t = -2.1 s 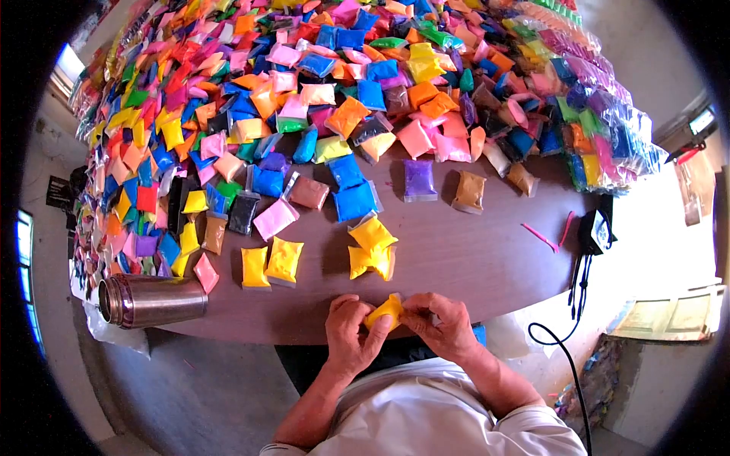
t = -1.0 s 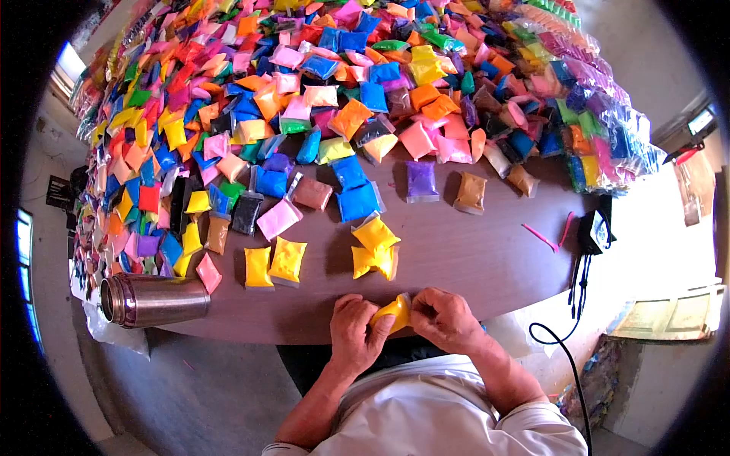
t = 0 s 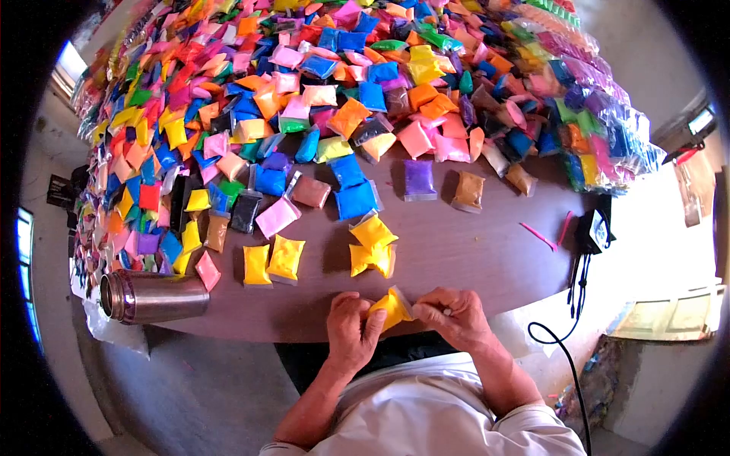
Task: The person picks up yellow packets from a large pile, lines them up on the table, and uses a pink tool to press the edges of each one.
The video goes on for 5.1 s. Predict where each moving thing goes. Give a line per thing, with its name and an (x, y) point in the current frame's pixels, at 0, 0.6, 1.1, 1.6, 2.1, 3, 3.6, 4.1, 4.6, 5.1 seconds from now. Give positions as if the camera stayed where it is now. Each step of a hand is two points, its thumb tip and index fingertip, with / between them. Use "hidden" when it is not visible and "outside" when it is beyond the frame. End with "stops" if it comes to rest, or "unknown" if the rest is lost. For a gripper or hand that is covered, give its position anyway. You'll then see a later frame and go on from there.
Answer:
yellow clay packet: (391, 309) (386, 310) (394, 316) (390, 316) (394, 314) (392, 305) (399, 284) (306, 261) (314, 250) (309, 256)
yellow clay packet: (257, 264) (257, 264) (257, 264) (257, 264) (257, 264) (257, 264) (257, 264) (257, 264) (251, 268) (227, 269)
yellow clay packet: (285, 258) (285, 258) (285, 258) (285, 258) (285, 258) (285, 258) (285, 258) (285, 258) (277, 262) (268, 267)
left hand: (385, 306)/(372, 311) (380, 310)/(371, 313) (387, 317)/(376, 314) (390, 319)/(375, 316) (389, 315)/(372, 319) (392, 320)/(381, 312) (385, 321)/(379, 317) (394, 324)/(389, 309) (392, 325)/(386, 298) (392, 323)/(388, 304)
right hand: (416, 307)/(416, 304) (392, 315)/(393, 310) (402, 305)/(401, 290) (389, 315)/(386, 313) (395, 320)/(394, 312) (391, 311)/(381, 304) (399, 282)/(394, 272) (309, 269)/(304, 238) (277, 284)/(261, 270) (284, 264)/(272, 249)

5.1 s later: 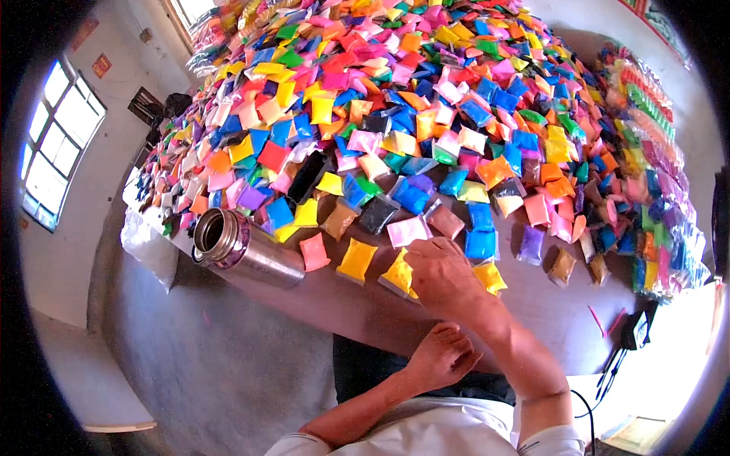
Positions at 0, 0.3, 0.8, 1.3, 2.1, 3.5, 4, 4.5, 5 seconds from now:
yellow clay packet: (432, 277) (426, 279) (417, 282) (404, 271) stops
yellow clay packet: (489, 277) (489, 277) (489, 277) (491, 294) (493, 325) (484, 346) (487, 341) stops
yellow clay packet: (399, 274) (388, 272) (381, 267) stops
left hand: (473, 357)/(475, 340) (482, 352)/(472, 348) (478, 354)/(476, 342) (477, 352)/(466, 353) (482, 353)/(472, 345) (483, 358)/(475, 347) (480, 355)/(472, 347) stops
right hand: (412, 276)/(406, 259) (402, 283)/(391, 267) (425, 293)/(426, 272) (456, 252)/(455, 242) (494, 330)/(493, 310) (483, 352)/(479, 341) (489, 346)/(480, 341) (493, 340)/(483, 333) (495, 340)/(486, 329)

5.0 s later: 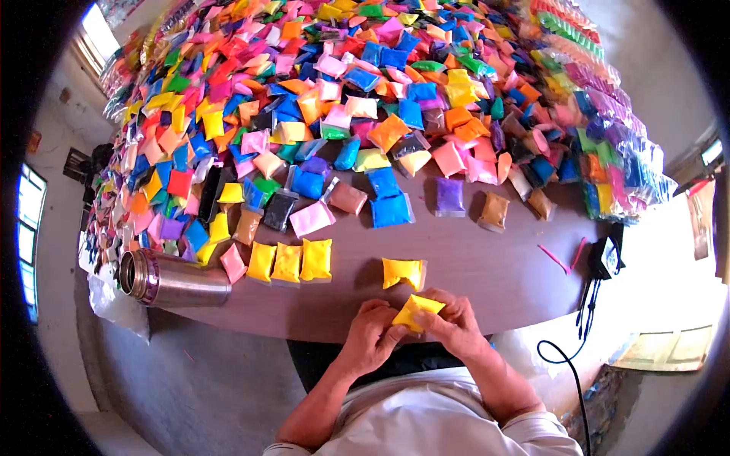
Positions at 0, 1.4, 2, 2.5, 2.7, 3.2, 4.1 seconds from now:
yellow clay packet: (417, 312) (421, 311) (419, 272) (342, 252) (344, 257) stops
yellow clay packet: (403, 274) (403, 274) (403, 274) (403, 274) (403, 274) (403, 274) (416, 302)
right hand: (420, 311)/(409, 301) (422, 304)/(415, 298) (416, 276)/(418, 248) (337, 252)/(345, 232) (345, 252)/(349, 235) (416, 244)/(416, 239) (412, 306)/(412, 299)

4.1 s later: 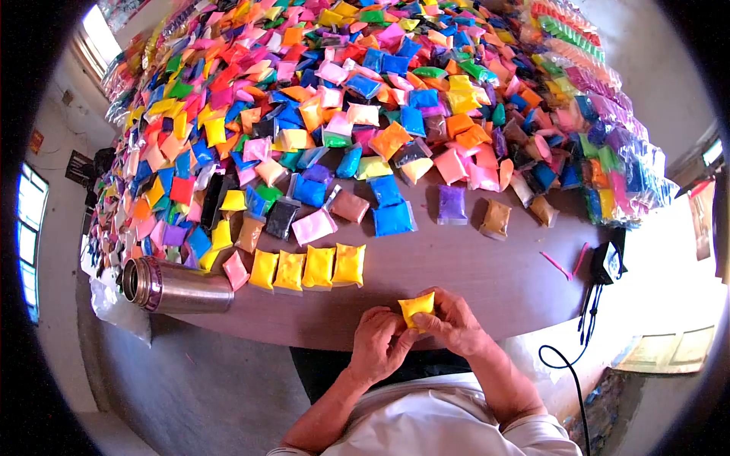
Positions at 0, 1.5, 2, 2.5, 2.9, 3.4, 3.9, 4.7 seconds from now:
yellow clay packet: (417, 309) (412, 321) (414, 318) (415, 315) (417, 317) (416, 317) (416, 316) (407, 349)
pink plastic sculpting tool: (581, 259) (581, 259) (581, 259) (567, 236) (550, 233) (555, 228) (447, 316) (417, 345)
left hand: (415, 330)/(405, 322) (415, 332)/(405, 324) (416, 327)/(402, 326) (419, 325)/(406, 323) (418, 326)/(406, 324) (416, 326)/(404, 322) (418, 323)/(406, 324) (403, 355)/(406, 369)
right hand: (414, 315)/(414, 307) (422, 326)/(414, 312) (558, 267)/(580, 256) (549, 251)/(567, 244) (547, 238)/(557, 232) (554, 230)/(556, 237) (458, 324)/(454, 319) (424, 345)/(425, 338)

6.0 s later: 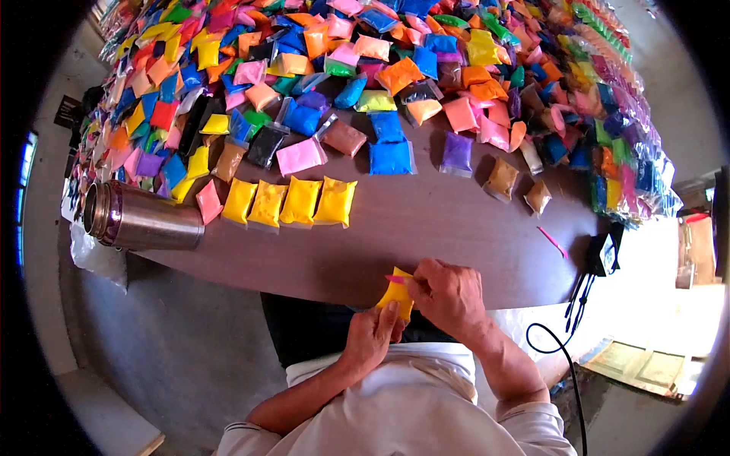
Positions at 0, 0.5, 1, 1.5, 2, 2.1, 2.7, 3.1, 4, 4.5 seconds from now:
pink plastic sculpting tool: (403, 282) (403, 293) (407, 299) (406, 306) (424, 284) (405, 295) (404, 286) (422, 270) (450, 274) (404, 290)
right hand: (414, 276)/(427, 279) (409, 292)/(427, 293) (413, 297)/(424, 301) (411, 304)/(422, 304) (433, 284)/(441, 283) (413, 294)/(426, 293) (413, 283)/(426, 284) (417, 275)/(430, 268) (441, 279)/(448, 270) (410, 287)/(425, 294)

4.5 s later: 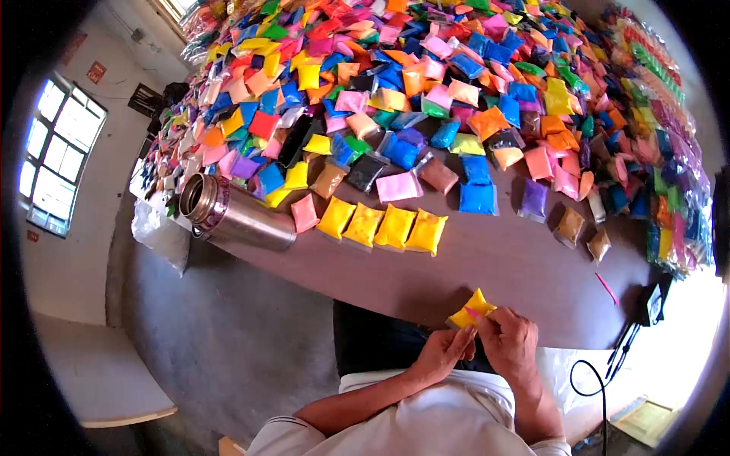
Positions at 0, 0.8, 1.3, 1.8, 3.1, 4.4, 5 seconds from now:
yellow clay packet: (472, 311) (471, 310) (471, 309) (470, 308) (457, 238) (457, 238) hidden
pink plastic sculpting tool: (477, 316) (483, 304) (479, 311) (481, 306) (504, 226) (523, 234) (420, 181)
left hand: (469, 325)/(469, 351) (472, 325)/(467, 349) (471, 324)/(467, 349) (471, 322)/(468, 346) (448, 313)/(437, 335) (469, 300)/(447, 314) (484, 307)/(477, 300)
right hand: (481, 314)/(492, 322) (489, 303)/(502, 308) (484, 307)/(497, 314) (476, 311)/(486, 301) (500, 232)/(495, 233) (513, 233)/(506, 232) (406, 185)/(409, 181)

